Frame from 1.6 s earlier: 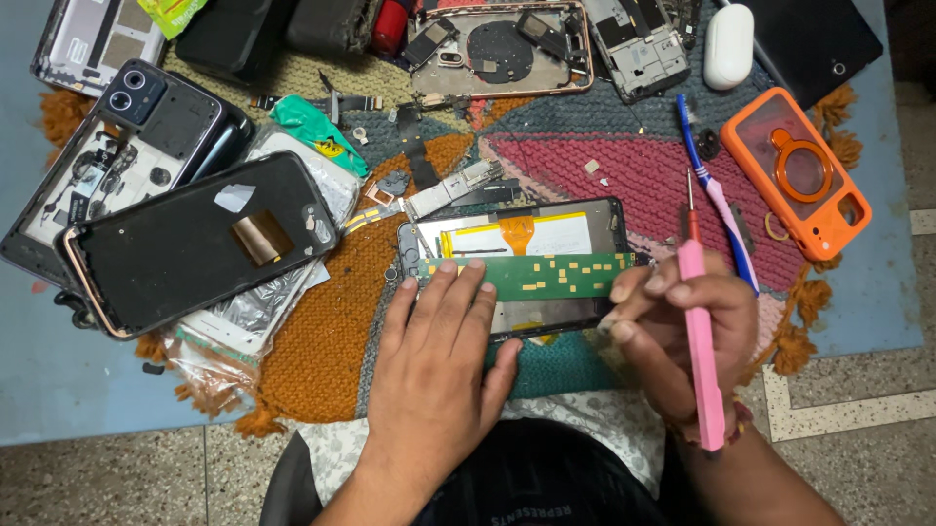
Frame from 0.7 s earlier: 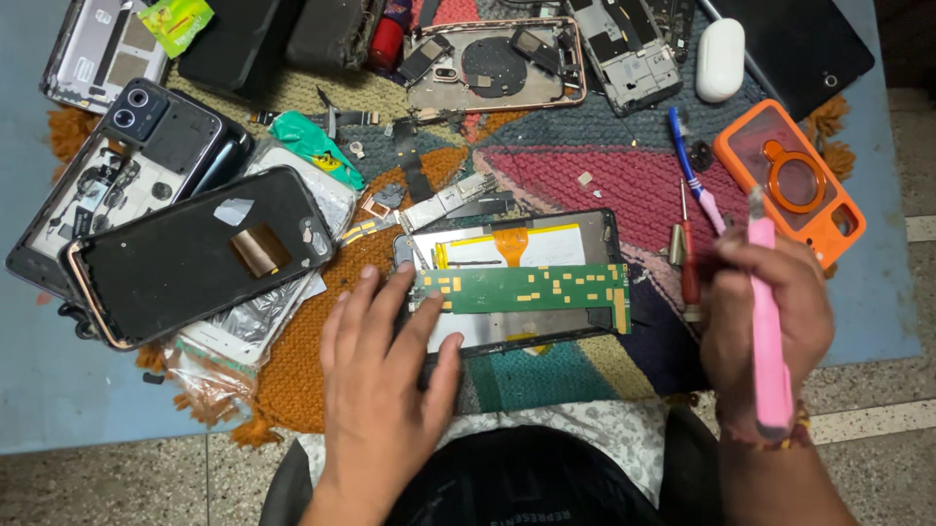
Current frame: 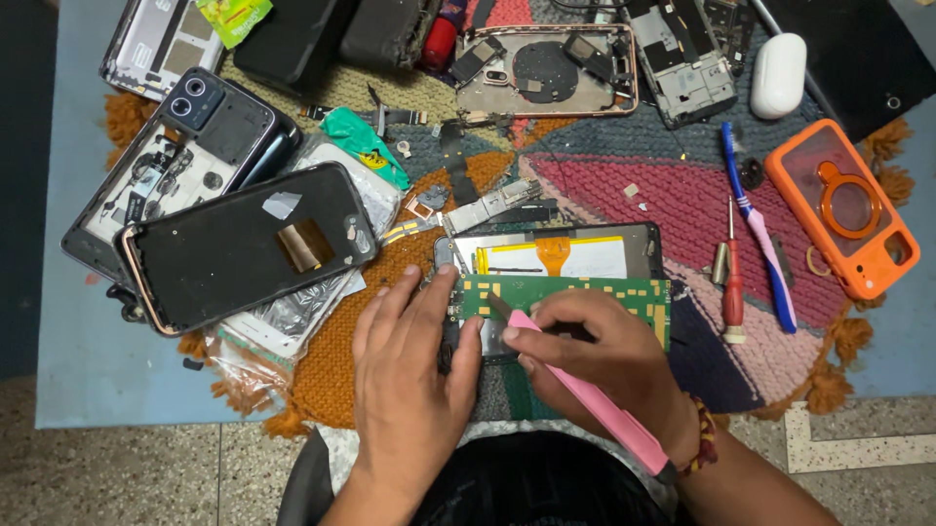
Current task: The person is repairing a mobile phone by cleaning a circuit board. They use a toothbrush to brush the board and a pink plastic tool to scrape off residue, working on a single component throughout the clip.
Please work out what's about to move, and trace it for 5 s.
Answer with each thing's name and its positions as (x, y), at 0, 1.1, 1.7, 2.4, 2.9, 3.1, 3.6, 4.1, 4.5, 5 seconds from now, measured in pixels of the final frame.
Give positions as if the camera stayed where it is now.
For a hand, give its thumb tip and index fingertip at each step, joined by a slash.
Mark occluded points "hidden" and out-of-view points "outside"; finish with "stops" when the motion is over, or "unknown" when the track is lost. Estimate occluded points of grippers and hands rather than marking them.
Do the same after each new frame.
right hand: (531, 360)/(515, 337) (522, 353)/(498, 342) (521, 351)/(498, 336) (522, 348)/(497, 337) (519, 352)/(497, 342) (520, 358)/(498, 350) stops

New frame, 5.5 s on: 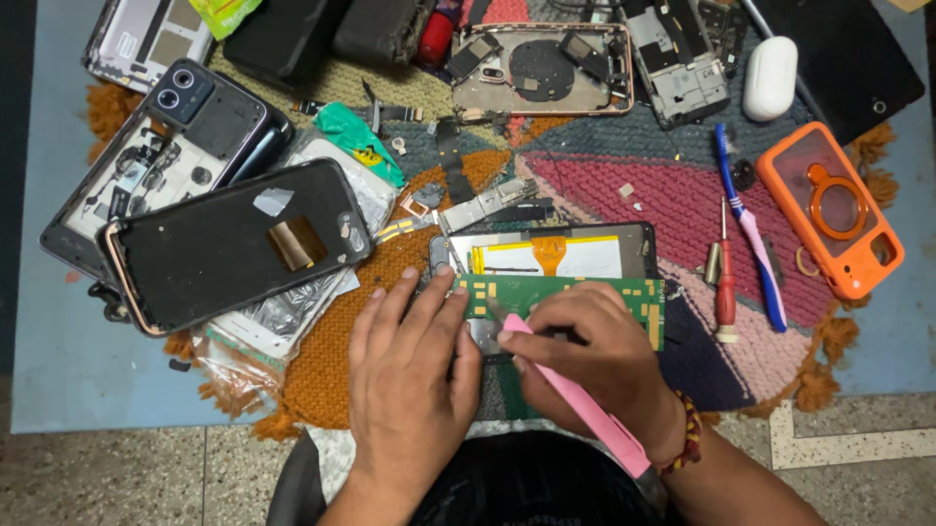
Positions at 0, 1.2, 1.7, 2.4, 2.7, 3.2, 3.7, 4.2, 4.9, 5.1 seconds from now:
left hand: (465, 333)/(458, 288) (463, 337)/(457, 290) (463, 337)/(450, 284) (464, 333)/(442, 277) stops

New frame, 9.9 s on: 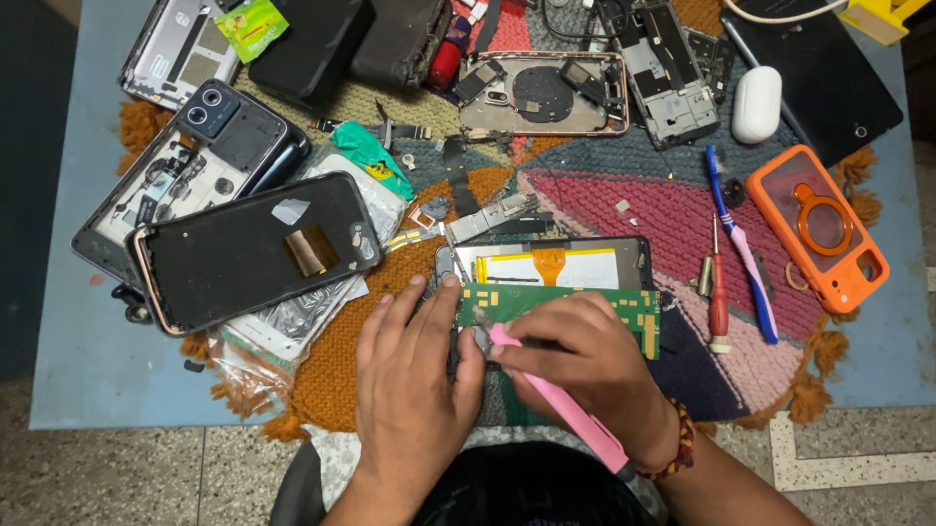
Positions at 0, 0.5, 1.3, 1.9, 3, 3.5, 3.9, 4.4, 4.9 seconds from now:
pink utility knife: (559, 397) (561, 394) (559, 399) (559, 393) (568, 388) (598, 369) (567, 371) stops
right hand: (511, 367)/(504, 353) (514, 369)/(504, 352) (511, 367)/(503, 352) (510, 367)/(502, 346) (512, 359)/(508, 335) (520, 349)/(547, 326) (499, 349)/(521, 327) stops

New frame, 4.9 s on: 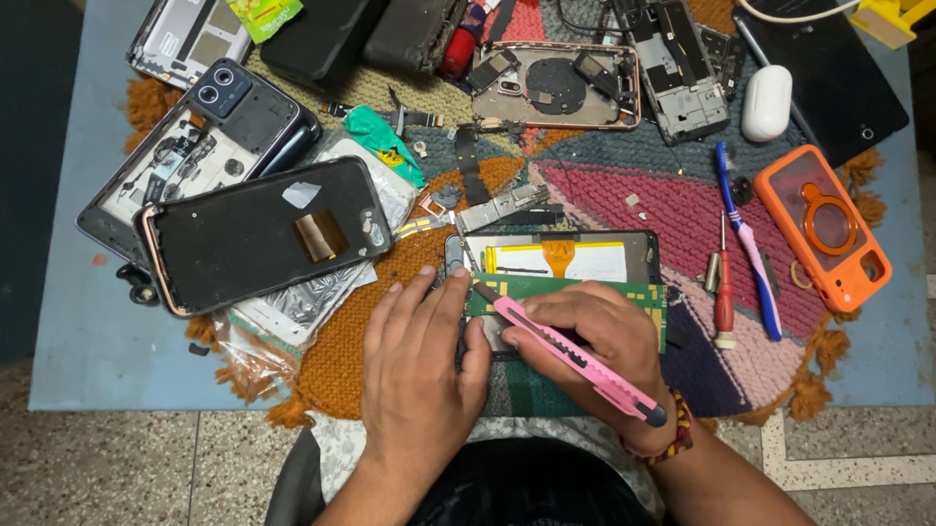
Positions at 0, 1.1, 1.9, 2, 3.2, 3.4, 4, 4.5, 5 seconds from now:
pink utility knife: (575, 358) (575, 362) (578, 370) (582, 360) (592, 371) (594, 376) stops
right hand: (507, 338)/(525, 316) (510, 341)/(529, 322) (514, 346)/(531, 327) (515, 342)/(536, 324) (526, 337)/(549, 331) (525, 344)/(548, 337) stops

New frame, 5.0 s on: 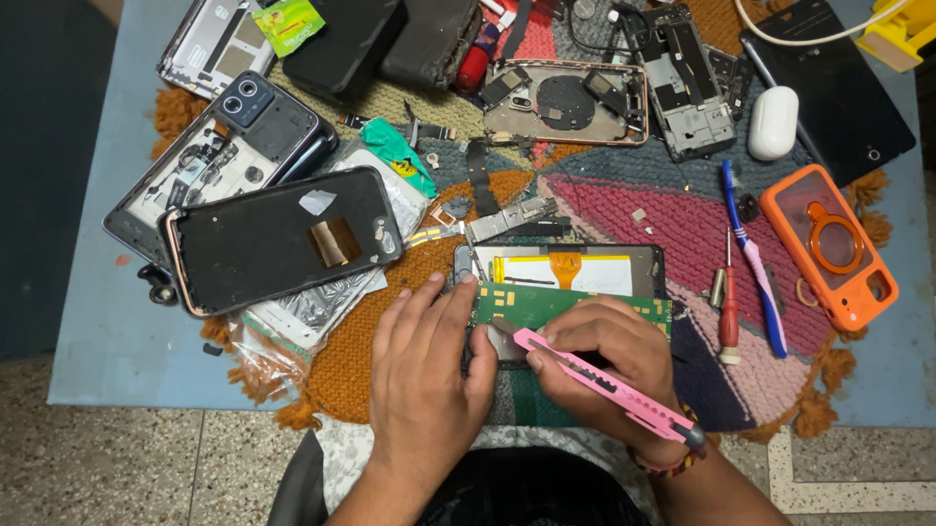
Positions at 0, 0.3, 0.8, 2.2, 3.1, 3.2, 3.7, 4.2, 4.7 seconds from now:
pink utility knife: (604, 384) (602, 387) (612, 390) (586, 393) (589, 393) (588, 398) (589, 391) (580, 404) (579, 402)
right hand: (530, 358)/(557, 346) (531, 359)/(555, 349) (540, 354)/(558, 351) (535, 359)/(543, 352) (538, 358)/(546, 353) (538, 359)/(546, 354) (539, 359)/(547, 352) (528, 374)/(537, 363) (526, 371)/(533, 359)

